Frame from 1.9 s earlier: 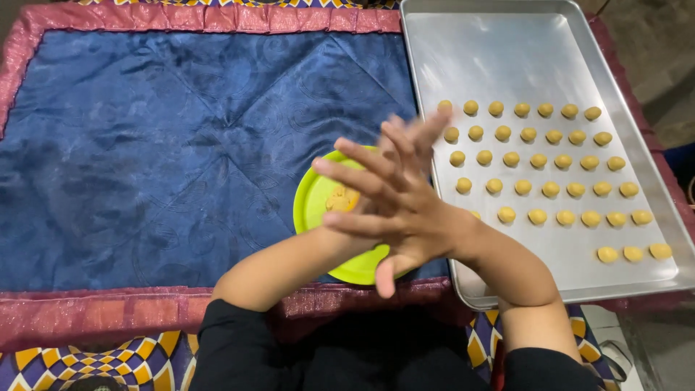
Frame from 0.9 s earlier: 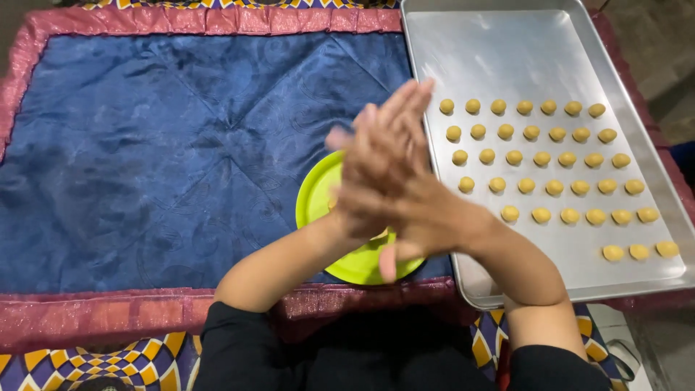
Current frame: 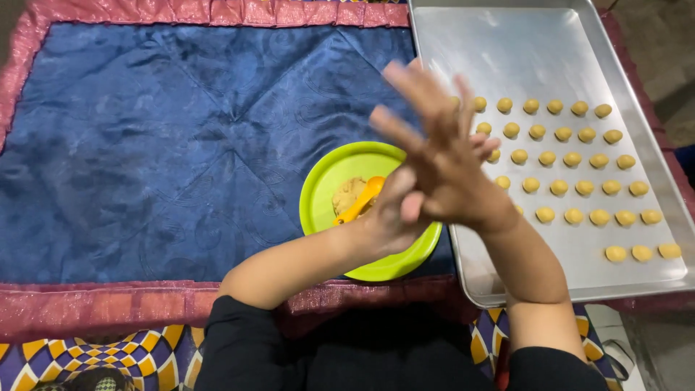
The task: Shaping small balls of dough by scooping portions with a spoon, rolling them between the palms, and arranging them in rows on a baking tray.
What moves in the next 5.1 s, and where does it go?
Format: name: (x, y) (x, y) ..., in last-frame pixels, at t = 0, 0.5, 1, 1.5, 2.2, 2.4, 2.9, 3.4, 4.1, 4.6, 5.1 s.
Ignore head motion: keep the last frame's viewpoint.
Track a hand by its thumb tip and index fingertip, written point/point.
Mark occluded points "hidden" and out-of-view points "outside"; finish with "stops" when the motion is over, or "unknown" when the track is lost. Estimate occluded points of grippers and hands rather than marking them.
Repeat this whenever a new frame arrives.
small yellow dough ball: hidden hidden hidden hidden (375, 137) (422, 136) (439, 130) (434, 133) (442, 145) (430, 141) (430, 141)
left hand: (441, 182)/(458, 138) (415, 139)/(444, 133) (416, 204)/(456, 117) (419, 137)/(467, 125) (364, 91)/(413, 69) (427, 116)/(453, 71) (445, 140)/(465, 110) (444, 145)/(456, 95) (440, 153)/(463, 98) (439, 157)/(456, 111) (442, 158)/(462, 117)
right hand: (398, 219)/(362, 131) (398, 209)/(374, 115) (397, 232)/(355, 139) (402, 211)/(373, 117) (382, 159)/(378, 120) (407, 142)/(413, 113) (433, 125)/(439, 114) (420, 126)/(436, 115) (423, 134)/(440, 131) (417, 137)/(424, 138) (415, 140)/(440, 139)

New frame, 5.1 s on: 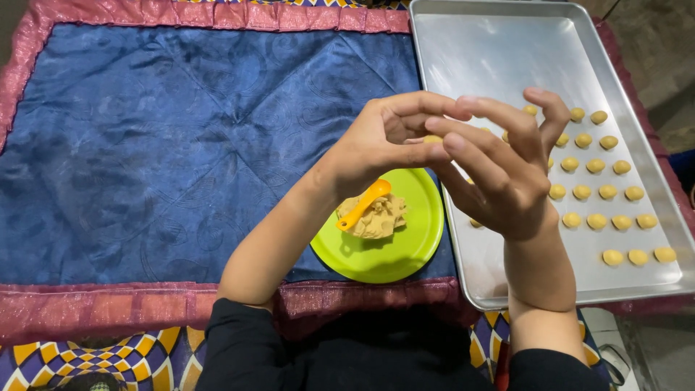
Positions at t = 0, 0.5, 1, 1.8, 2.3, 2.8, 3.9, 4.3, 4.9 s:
small yellow dough ball: (433, 142) (438, 147) (440, 144) (443, 141) (657, 134) (623, 233) (579, 250) stops
orange measuring spoon: (365, 204) (365, 204) (365, 204) (365, 204) (365, 204) (365, 204) (363, 193) (346, 160) (328, 150)
left hand: (443, 159)/(463, 119) (443, 154)/(467, 118) (442, 150)/(469, 121) (440, 145)/(459, 117) (470, 153)/(493, 135) (480, 185)/(501, 170) (359, 202)/(353, 194) (339, 173)/(337, 167) (324, 163)/(325, 161)
right hand: (416, 142)/(442, 140) (421, 135)/(442, 133) (421, 136)/(441, 137) (413, 147)/(439, 128) (625, 144)/(647, 116) (618, 245)/(622, 223) (420, 213)/(416, 186) (374, 206)/(376, 186) (356, 174)/(344, 167)

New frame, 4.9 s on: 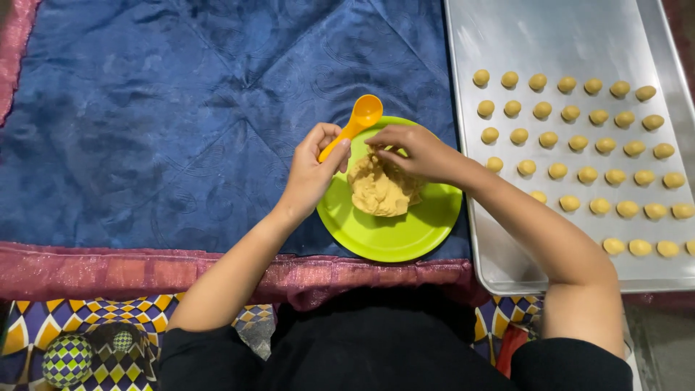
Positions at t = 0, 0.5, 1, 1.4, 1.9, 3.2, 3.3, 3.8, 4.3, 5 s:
orange measuring spoon: (353, 127) (355, 129) (351, 129) (343, 125) (339, 121) (301, 107) (309, 112) (322, 114) (354, 138) (368, 164)
small yellow dough ball: hidden hidden hidden (391, 131) (389, 133) (396, 123) (392, 129) (400, 123) (380, 133) (387, 148)
lime green plate: (390, 189) (390, 189) (390, 189) (390, 189) (388, 187) (363, 201) stops
left hand: (348, 141)/(349, 139) (348, 143)/(349, 141) (344, 142)/(345, 140) (338, 138)/(340, 134) (341, 145)/(331, 147) (315, 137)/(297, 141) (323, 136)/(307, 142) (325, 126)/(328, 149) (340, 147)/(342, 172) (360, 173)/(349, 188)
right hand: (381, 153)/(369, 145) (372, 163)/(370, 155) (376, 154)/(372, 145) (384, 134)/(373, 127) (396, 125)/(376, 127) (392, 127)/(376, 116) (395, 130)/(374, 122) (398, 126)/(379, 111) (377, 145)/(373, 115) (378, 158)/(368, 146)

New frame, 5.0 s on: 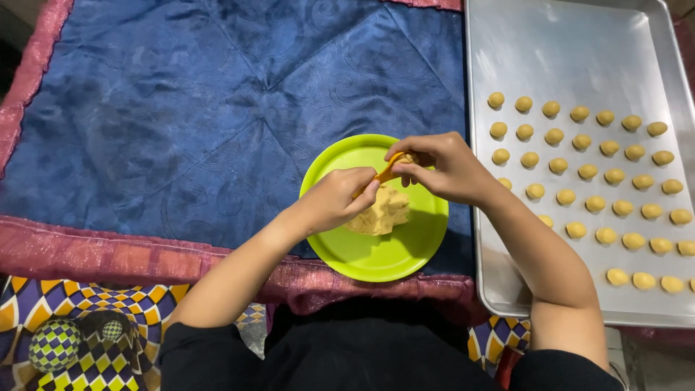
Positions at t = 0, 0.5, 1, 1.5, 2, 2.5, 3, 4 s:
orange measuring spoon: (384, 174) (384, 173) (383, 168) (383, 169) (379, 165) (382, 170) (385, 172) (388, 206)
small yellow dough ball: (405, 160) (401, 158) (401, 156) (402, 156) (398, 148) (400, 152) (415, 146) (452, 129)
left hand: (376, 181)/(363, 195) (379, 181)/(366, 196) (377, 175)/(362, 194) (378, 175)/(363, 195) (372, 171)/(362, 194) (378, 177)/(366, 196) (380, 179)/(369, 196) (400, 204)/(395, 154)
right hand: (395, 168)/(386, 156) (395, 157)/(384, 156) (413, 139)/(384, 126) (413, 130)/(400, 129) (392, 166)/(393, 119) (389, 160)/(389, 141) (396, 151)/(396, 143) (436, 136)/(438, 100)

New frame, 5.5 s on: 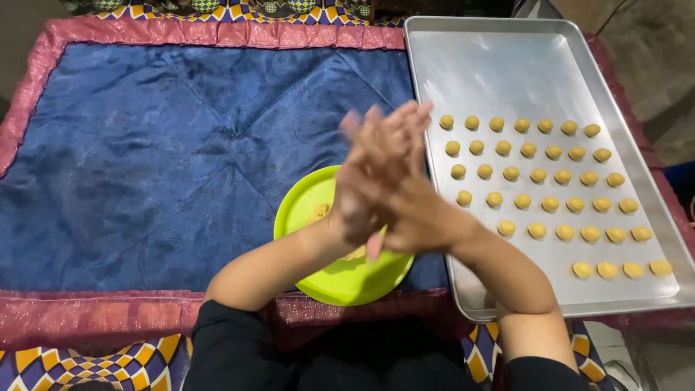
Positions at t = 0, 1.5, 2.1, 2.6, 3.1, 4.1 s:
left hand: (394, 192)/(415, 123) (353, 175)/(396, 129) (384, 166)/(418, 153) (369, 174)/(398, 140) (367, 150)/(411, 137) (391, 211)/(424, 165)
right hand: (357, 239)/(331, 176) (357, 281)/(303, 201) (361, 227)/(326, 154) (358, 259)/(316, 184) (361, 288)/(299, 219) (362, 258)/(317, 181)

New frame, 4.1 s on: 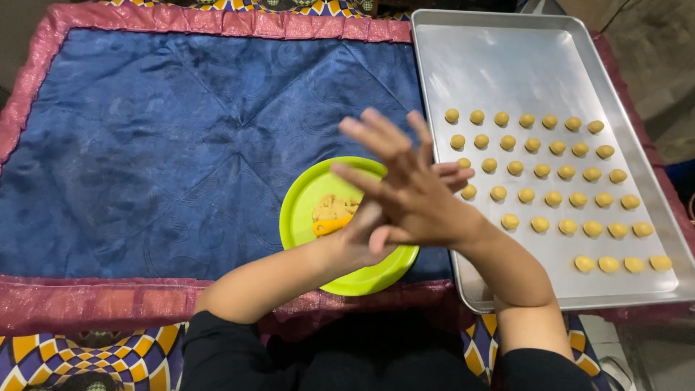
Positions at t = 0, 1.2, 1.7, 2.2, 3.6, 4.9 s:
small yellow dough ball: hidden hidden hidden (349, 168) (392, 154) (405, 169)
left hand: (399, 208)/(433, 163) (413, 201)/(433, 165) (386, 176)/(412, 153) (338, 122)/(377, 104) (397, 168)/(411, 133) (394, 172)/(422, 138)
right hand: (370, 254)/(326, 177) (365, 242)/(330, 162) (367, 253)/(326, 179) (363, 190)/(351, 151) (375, 164)/(391, 148) (382, 165)/(397, 159)

